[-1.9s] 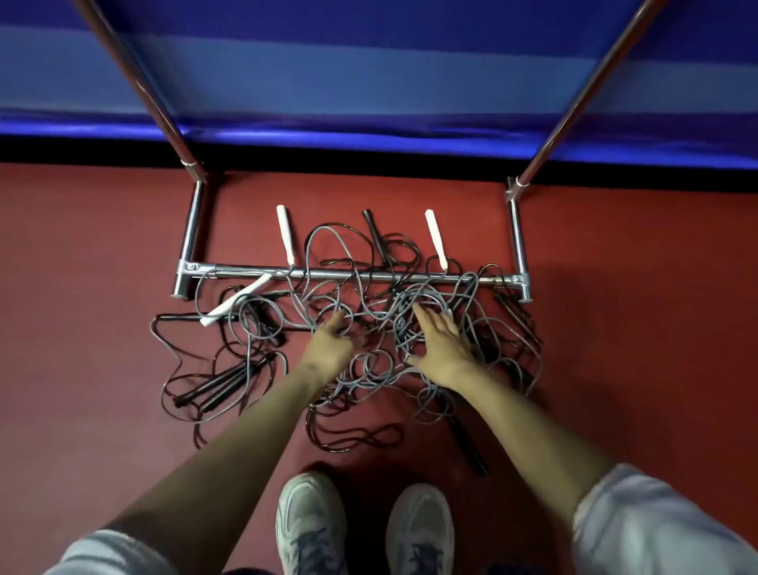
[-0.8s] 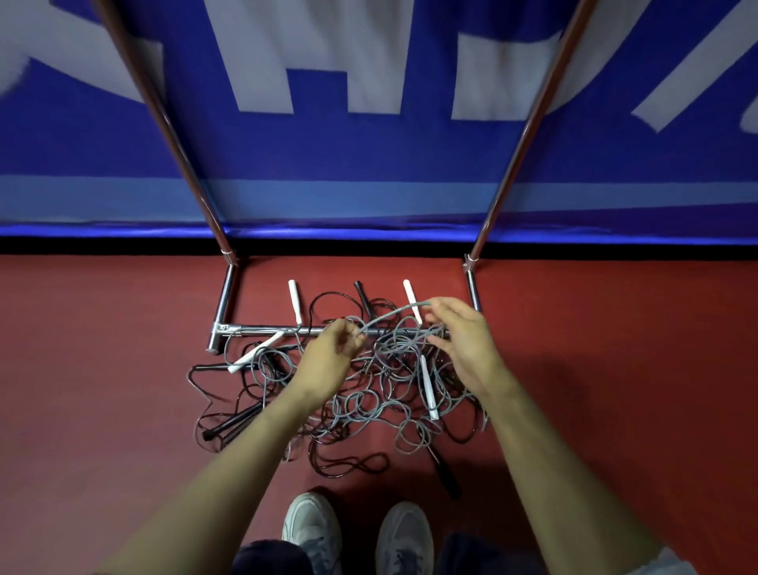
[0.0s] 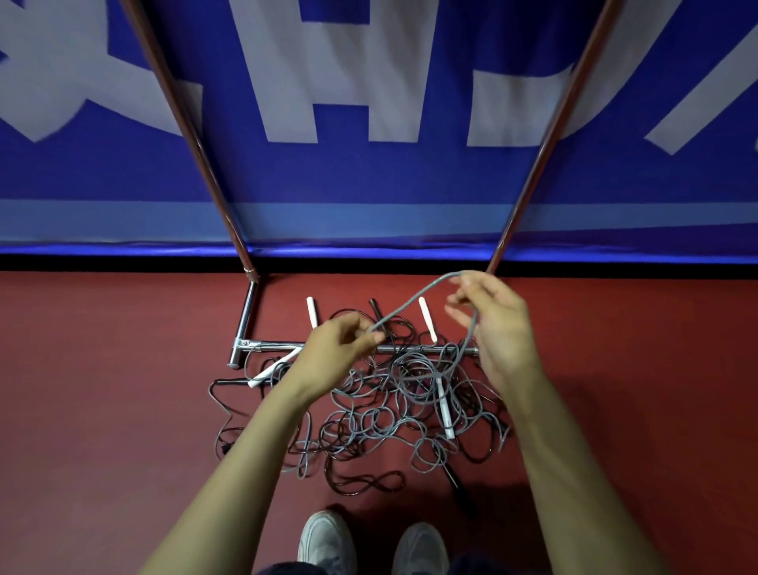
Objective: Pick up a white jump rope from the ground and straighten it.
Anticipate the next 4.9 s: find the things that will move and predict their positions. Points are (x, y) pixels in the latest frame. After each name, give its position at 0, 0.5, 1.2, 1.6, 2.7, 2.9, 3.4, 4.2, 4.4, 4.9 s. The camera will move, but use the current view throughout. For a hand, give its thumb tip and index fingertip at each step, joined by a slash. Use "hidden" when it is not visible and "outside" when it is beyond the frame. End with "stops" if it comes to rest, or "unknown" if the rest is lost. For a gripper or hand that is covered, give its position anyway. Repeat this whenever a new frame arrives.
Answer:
white-handled jump rope with gray cord: (417, 296) (407, 314) (385, 298) (421, 273) (387, 302) (392, 288) (379, 295) (382, 286) (385, 276) (384, 259)
left hand: (385, 335)/(376, 346) (407, 307)/(402, 310) (385, 291)/(382, 289) (374, 315)/(367, 322) (384, 298)/(377, 294) (385, 297)/(379, 298) (380, 299)/(374, 299) (373, 286)/(368, 292) (376, 283)/(367, 299) (348, 267)/(341, 274)
right hand: (461, 280)/(448, 278) (411, 317)/(406, 280) (429, 323)/(422, 273) (473, 269)/(461, 263) (391, 312)/(396, 262) (408, 286)/(396, 286) (392, 312)/(393, 261) (380, 315)/(385, 267) (399, 279)/(383, 283) (415, 298)/(425, 281)

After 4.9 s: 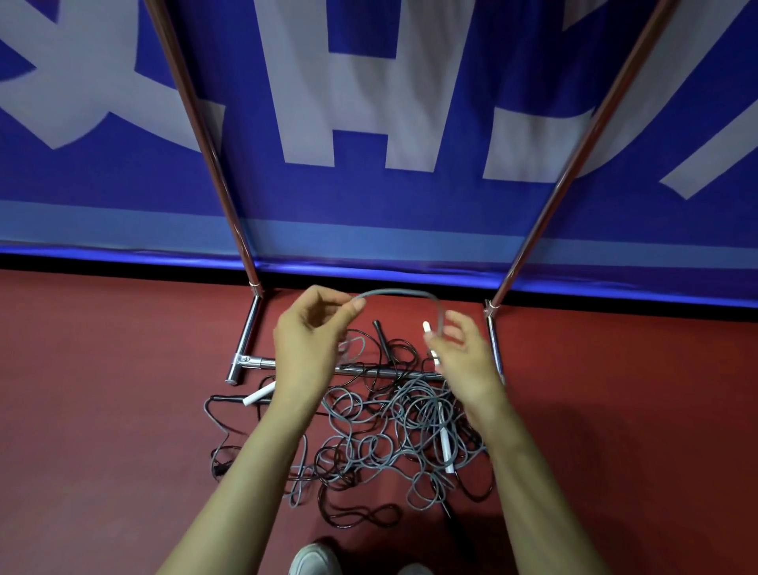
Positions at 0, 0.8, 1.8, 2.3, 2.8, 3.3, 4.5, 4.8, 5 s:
white-handled jump rope with gray cord: (397, 292) (428, 271) (425, 270) (428, 282) (395, 254) (405, 299) (393, 321) (385, 317) (375, 306)
left hand: (362, 301)/(353, 308) (371, 299)/(355, 306) (375, 291)/(369, 300) (401, 327)/(396, 336) (357, 301)/(357, 306) (381, 370)/(373, 369) (388, 327)/(386, 328) (358, 333)/(345, 353) (342, 312)/(325, 333)
right hand: (425, 333)/(436, 315) (498, 279)/(489, 272) (429, 320)/(432, 290) (463, 277)/(448, 275) (394, 323)/(439, 250) (439, 282)/(423, 283) (401, 319)/(380, 323) (427, 300)/(406, 298) (423, 309)/(412, 313)

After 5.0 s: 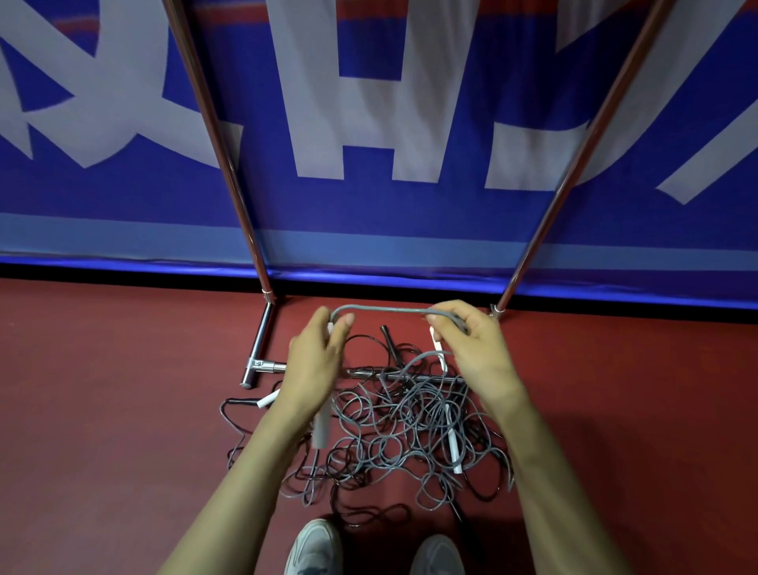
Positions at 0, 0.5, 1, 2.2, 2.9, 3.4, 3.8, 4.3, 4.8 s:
white-handled jump rope with gray cord: (385, 309) (388, 328) (366, 366) (368, 321) (376, 346) (363, 321) (381, 347) stops
left hand: (354, 315)/(339, 335) (376, 355)/(371, 375) (344, 368)/(346, 375) (364, 353)/(366, 338) (397, 325)/(393, 336) (355, 308)/(362, 305) (411, 383)/(396, 370) (397, 322)/(394, 330) (368, 354)/(326, 331)
right hand: (430, 311)/(420, 314) (435, 324)/(426, 321) (398, 379)/(398, 381) (396, 329)/(391, 336) (384, 372)/(381, 372) (398, 352)/(399, 340) (392, 310)/(388, 340) (408, 366)/(398, 354) (445, 346)/(443, 349)

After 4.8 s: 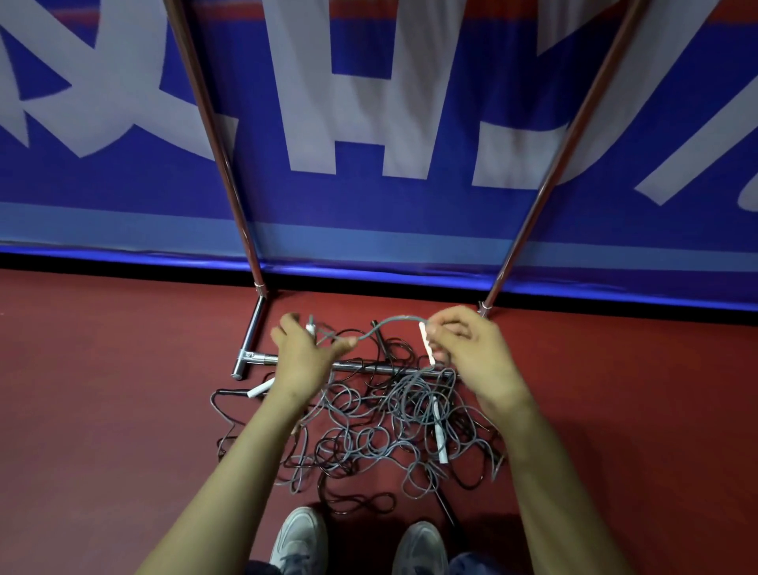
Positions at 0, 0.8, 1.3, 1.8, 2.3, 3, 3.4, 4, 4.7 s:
white-handled jump rope with gray cord: (367, 332) (379, 312) (338, 276) (381, 325) (336, 283) (366, 299) (349, 285) (366, 316) (385, 314)
left hand: (354, 338)/(315, 316) (405, 304)/(407, 314) (299, 269)/(301, 270) (410, 334)/(402, 340) (320, 260)/(321, 277) (383, 287)/(384, 313) (348, 274)/(350, 278) (372, 290)/(358, 294) (395, 334)/(388, 336)
right hand: (427, 330)/(425, 331) (434, 282)/(414, 278) (447, 314)/(440, 323) (415, 274)/(397, 264) (408, 310)/(406, 316) (400, 299)/(382, 286) (409, 291)/(394, 287) (387, 299)/(373, 291) (406, 267)/(397, 262)

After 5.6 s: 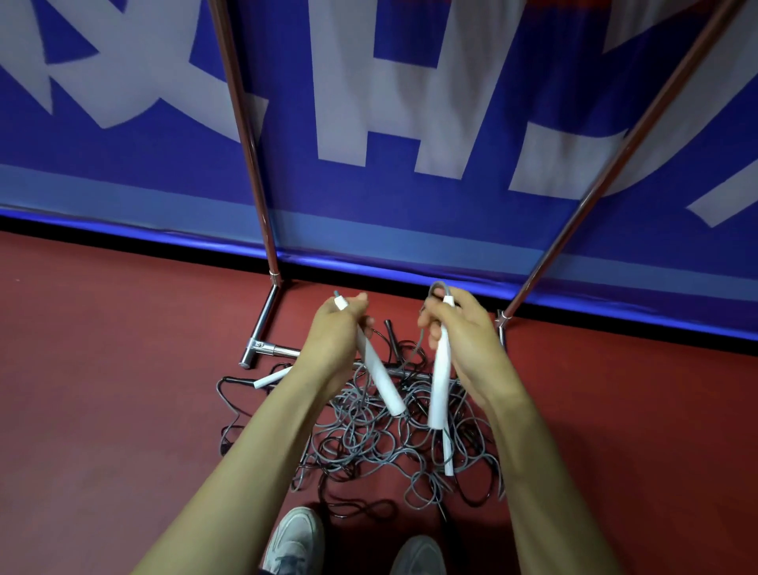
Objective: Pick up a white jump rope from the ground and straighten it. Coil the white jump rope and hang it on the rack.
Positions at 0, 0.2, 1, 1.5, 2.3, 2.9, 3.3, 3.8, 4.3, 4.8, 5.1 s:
white-handled jump rope with gray cord: (409, 362) (404, 361) (381, 343) (441, 325) hidden hidden hidden hidden hidden hidden hidden
left hand: (365, 299)/(365, 305) (380, 293)/(395, 307) (362, 273)/(384, 278) (346, 283)/(359, 275) unknown
right hand: (426, 305)/(422, 287) (421, 301)/(409, 286) (373, 345)/(372, 343) (429, 353)/(432, 352) unknown

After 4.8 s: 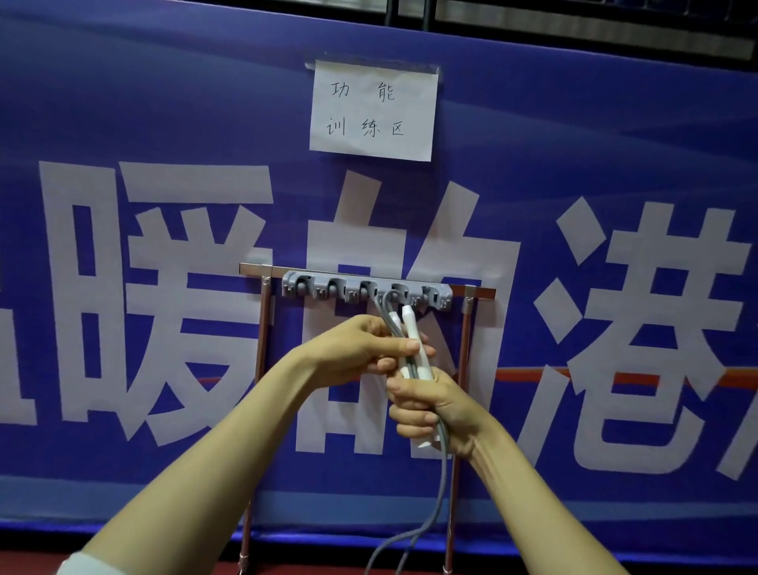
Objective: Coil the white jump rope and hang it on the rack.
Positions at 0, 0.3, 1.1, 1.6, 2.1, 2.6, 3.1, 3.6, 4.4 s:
white-handled jump rope with gray cord: (412, 353) (410, 357) (426, 302) (376, 327) (352, 420) (377, 332) (384, 316) (379, 325) (356, 403)
left hand: (423, 345)/(436, 353) (417, 331)/(423, 343) (415, 328)/(429, 368) (401, 387)/(394, 390) (376, 401)/(363, 399) (391, 340)/(408, 366) (405, 345)/(405, 366) (391, 360)/(392, 370) (381, 388)/(389, 382)
right hand: (382, 383)/(383, 380) (382, 384)/(385, 391) (403, 318)/(400, 342) (377, 367)/(370, 358) (388, 445)/(408, 444) (412, 356)/(416, 343) (408, 351)/(404, 348) (367, 362)/(380, 361) (370, 413)/(394, 436)

